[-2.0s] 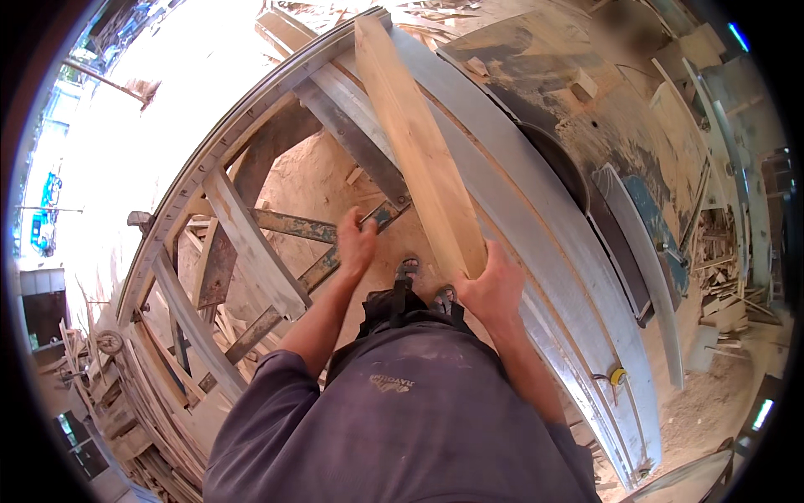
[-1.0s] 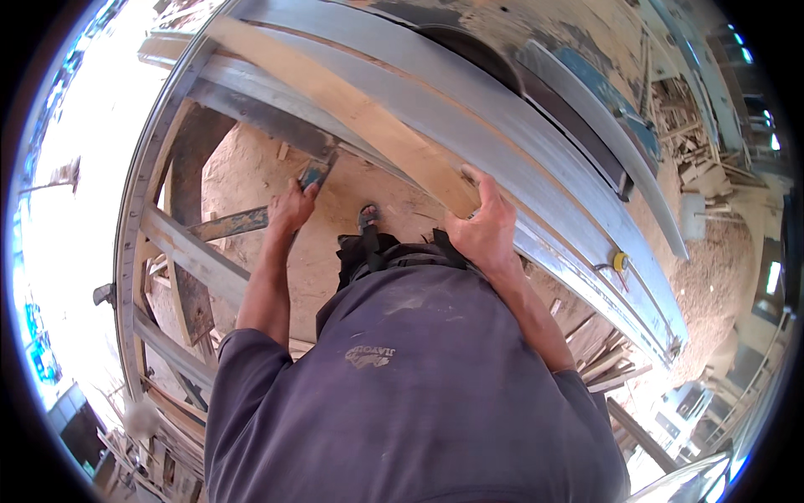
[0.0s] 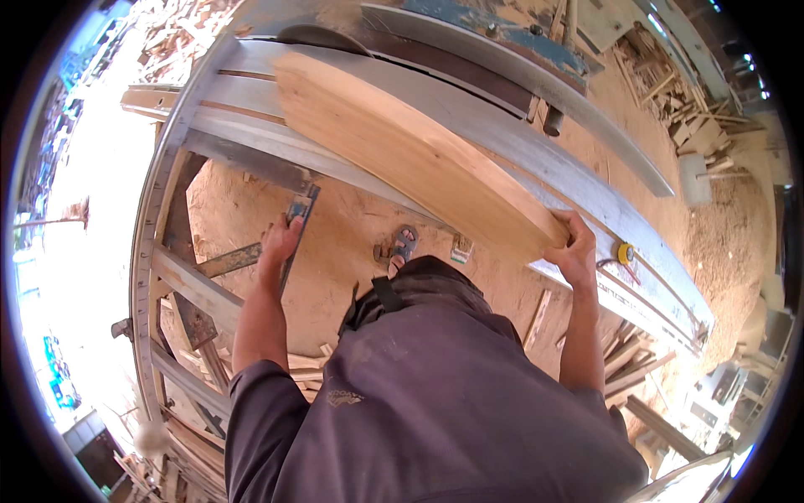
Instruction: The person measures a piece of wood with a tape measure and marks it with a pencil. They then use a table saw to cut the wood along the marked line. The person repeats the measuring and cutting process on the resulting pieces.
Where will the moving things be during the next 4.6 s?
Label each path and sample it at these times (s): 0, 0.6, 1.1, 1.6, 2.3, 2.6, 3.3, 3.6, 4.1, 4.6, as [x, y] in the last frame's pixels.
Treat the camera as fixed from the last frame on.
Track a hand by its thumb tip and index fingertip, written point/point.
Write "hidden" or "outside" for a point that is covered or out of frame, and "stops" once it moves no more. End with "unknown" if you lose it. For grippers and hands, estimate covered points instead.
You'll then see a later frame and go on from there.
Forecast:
wooden plank: [415, 151] [458, 134] [429, 172] [462, 176] [472, 181] stops
yellow tape measure: [624, 253] [624, 253] [625, 265] [633, 276] [450, 215] [425, 211] [594, 219] [595, 214] [583, 211] [609, 222]
sliding saw table with crosscut frame: [333, 166] [357, 147] [345, 187] [363, 197] stops
left hand: [300, 219]/[285, 218] [322, 236]/[296, 220] [324, 239]/[297, 230] [374, 122]/[347, 99] [441, 165]/[445, 160] [423, 170]/[429, 159] [334, 89]/[324, 80] [341, 87]/[329, 81] [344, 139]/[314, 128] [396, 166]/[361, 155]
right hand: [547, 248]/[550, 216] [600, 225]/[607, 202] [628, 262]/[637, 252] [635, 267]/[642, 257] [453, 194]/[454, 167] [435, 183]/[437, 167] [606, 206]/[603, 205] [606, 202]/[606, 203] [602, 199]/[599, 195] [619, 206]/[623, 199]

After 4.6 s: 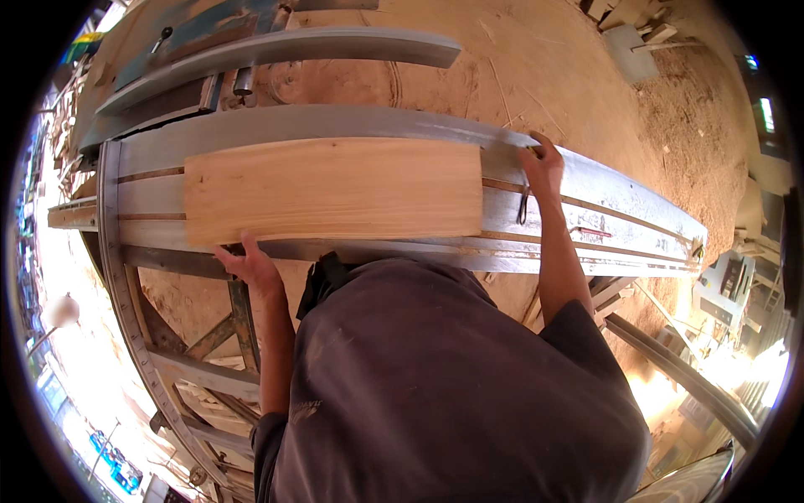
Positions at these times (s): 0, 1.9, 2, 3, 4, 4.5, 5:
wooden plank: [333, 191] [212, 148] [211, 148] [204, 145] [191, 141] [176, 142] [161, 143]
sliding saw table with crosscut frame: [258, 245] [258, 245] [258, 245] [258, 245] [247, 222] [228, 220] [216, 218]
left hand: [243, 231]/[214, 234] [192, 171]/[170, 201] [192, 171]/[170, 201] [185, 169]/[162, 199] [223, 282]/[236, 290] [204, 280]/[219, 288] [188, 276]/[203, 285]
right hand: [523, 149]/[530, 135] [266, 105]/[267, 99] [268, 105]/[269, 98] [254, 106]/[256, 97] [236, 188]/[207, 162] unknown

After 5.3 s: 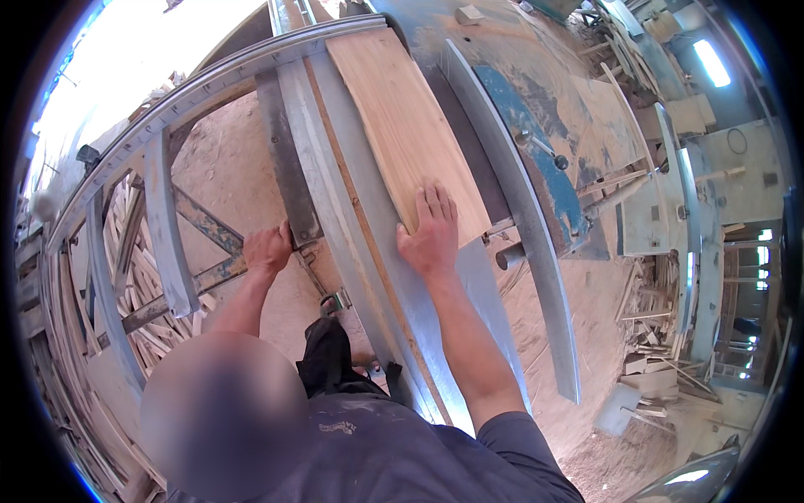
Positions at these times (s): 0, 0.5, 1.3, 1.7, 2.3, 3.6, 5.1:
wooden plank: [410, 133] [402, 111] [384, 78] [382, 69] [377, 64] [368, 42] [346, 29]
sliding saw table with crosscut frame: [345, 223] [341, 200] [326, 171] [322, 165] [320, 153] [311, 129] [291, 31]
left hand: [286, 223]/[278, 239] [280, 202]/[273, 221] [270, 169]/[261, 188] [269, 157]/[260, 178] [269, 144]/[260, 166] [267, 113]/[257, 133] [391, 13]/[392, 14]
right hand: [406, 226]/[423, 190] [398, 202]/[414, 166] [382, 162]/[398, 128] [379, 149]/[394, 117] [377, 133]/[391, 104] [362, 99]/[376, 75] [325, 77]/[329, 61]

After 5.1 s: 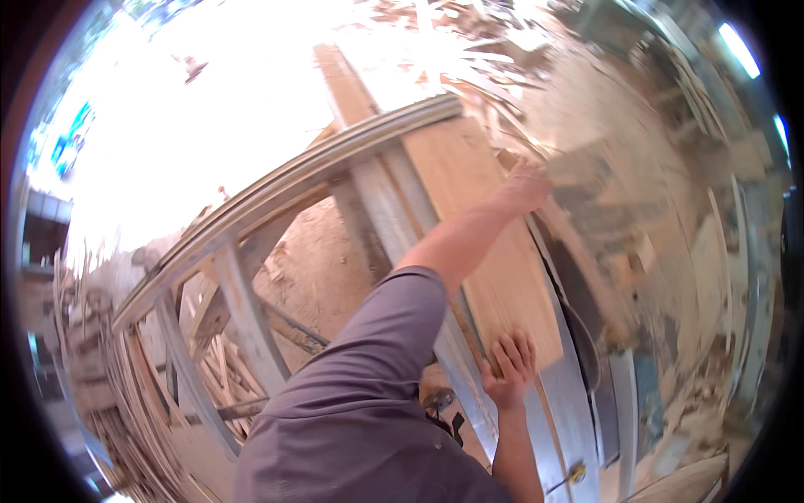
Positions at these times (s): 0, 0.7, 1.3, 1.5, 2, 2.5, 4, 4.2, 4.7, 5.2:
wooden plank: [492, 251] [491, 262] [492, 357] [502, 379] [520, 413] [526, 450] [606, 428] [604, 425] [604, 420] [603, 413]
sliding saw table with crosscut frame: [408, 245] [408, 245] [438, 327] [450, 349] [475, 384] [479, 440] [507, 486] stops
left hand: [536, 190]/[535, 187] [360, 316]/[342, 298] [371, 372]/[361, 340] [377, 390]/[370, 358] [387, 417]/[385, 395] [405, 463]/[402, 448] [584, 463]/[575, 453] [583, 459]/[574, 449] stops
right hand: [488, 362]/[494, 347] [496, 375]/[507, 353] [494, 451]/[504, 439] [498, 465]/[508, 456] [506, 487]/[517, 482] outside [583, 491]/[590, 488] [582, 490]/[589, 486] [583, 484]/[590, 481] [603, 476]/[613, 468]

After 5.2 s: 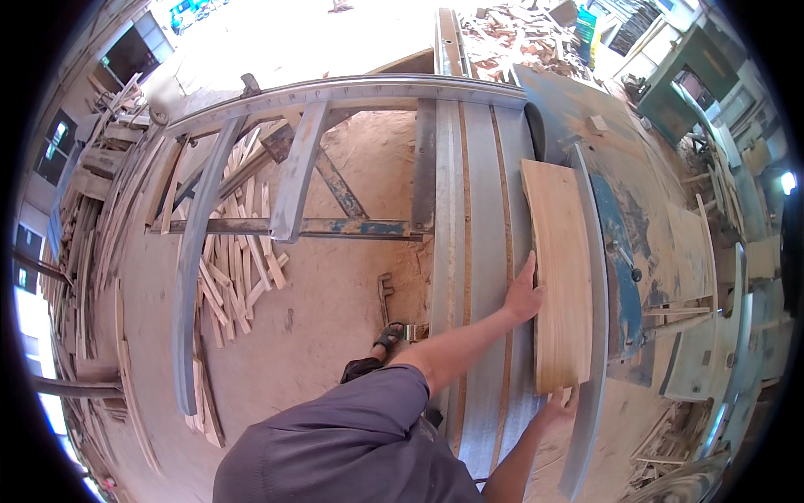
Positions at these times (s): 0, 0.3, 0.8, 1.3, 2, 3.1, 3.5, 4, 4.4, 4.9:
wooden plank: [560, 277] [566, 277] [578, 301] [489, 307] [477, 293] stops
yellow tape measure: [529, 339] [529, 339] [529, 339] [527, 377] [522, 433] [524, 197] [522, 190] [518, 185] [512, 207] [520, 473]
left hand: [543, 287]/[529, 251] [547, 292]/[532, 255] [535, 307]/[526, 287] [457, 297]/[432, 264] [496, 368]/[505, 357] [454, 182]/[450, 181] [454, 181]/[450, 179] [455, 178]/[448, 177] [439, 196]/[432, 182] [469, 297]/[480, 280]
right hand: [560, 387]/[574, 383] [577, 384]/[572, 378] [568, 421]/[589, 417] [500, 485]/[525, 476] [511, 442]/[534, 429] [517, 199]/[512, 181] [519, 195]/[511, 177] [513, 198]/[511, 177] [510, 227]/[522, 197] [507, 476]/[538, 464]

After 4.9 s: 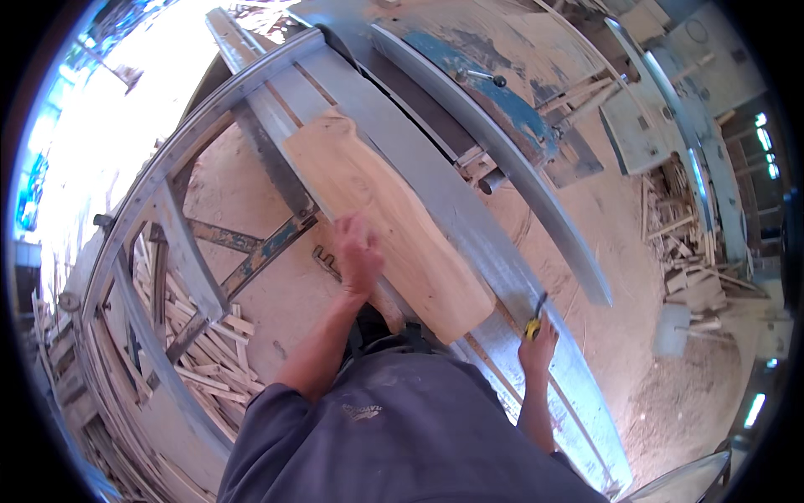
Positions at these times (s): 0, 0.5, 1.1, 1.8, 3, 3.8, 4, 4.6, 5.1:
yellow tape measure: [533, 329] [533, 345] [533, 345] [533, 345] [366, 191] [341, 109] [340, 109] [358, 135] [533, 343]
left hand: [369, 231]/[366, 212] [475, 186]/[485, 161] [493, 143]/[495, 142] [427, 198]/[431, 173] [348, 193]/[344, 182] [296, 151]/[295, 156] [295, 150]/[295, 155] [304, 177]/[284, 170] [307, 155]/[276, 147]
right hand: [527, 337]/[543, 311] [592, 280]/[612, 260] [570, 281]/[581, 265] [549, 298]/[564, 279] [363, 199]/[355, 180] [346, 120]/[339, 114] [347, 121]/[340, 115] [358, 145]/[356, 134] [523, 339]/[536, 323]

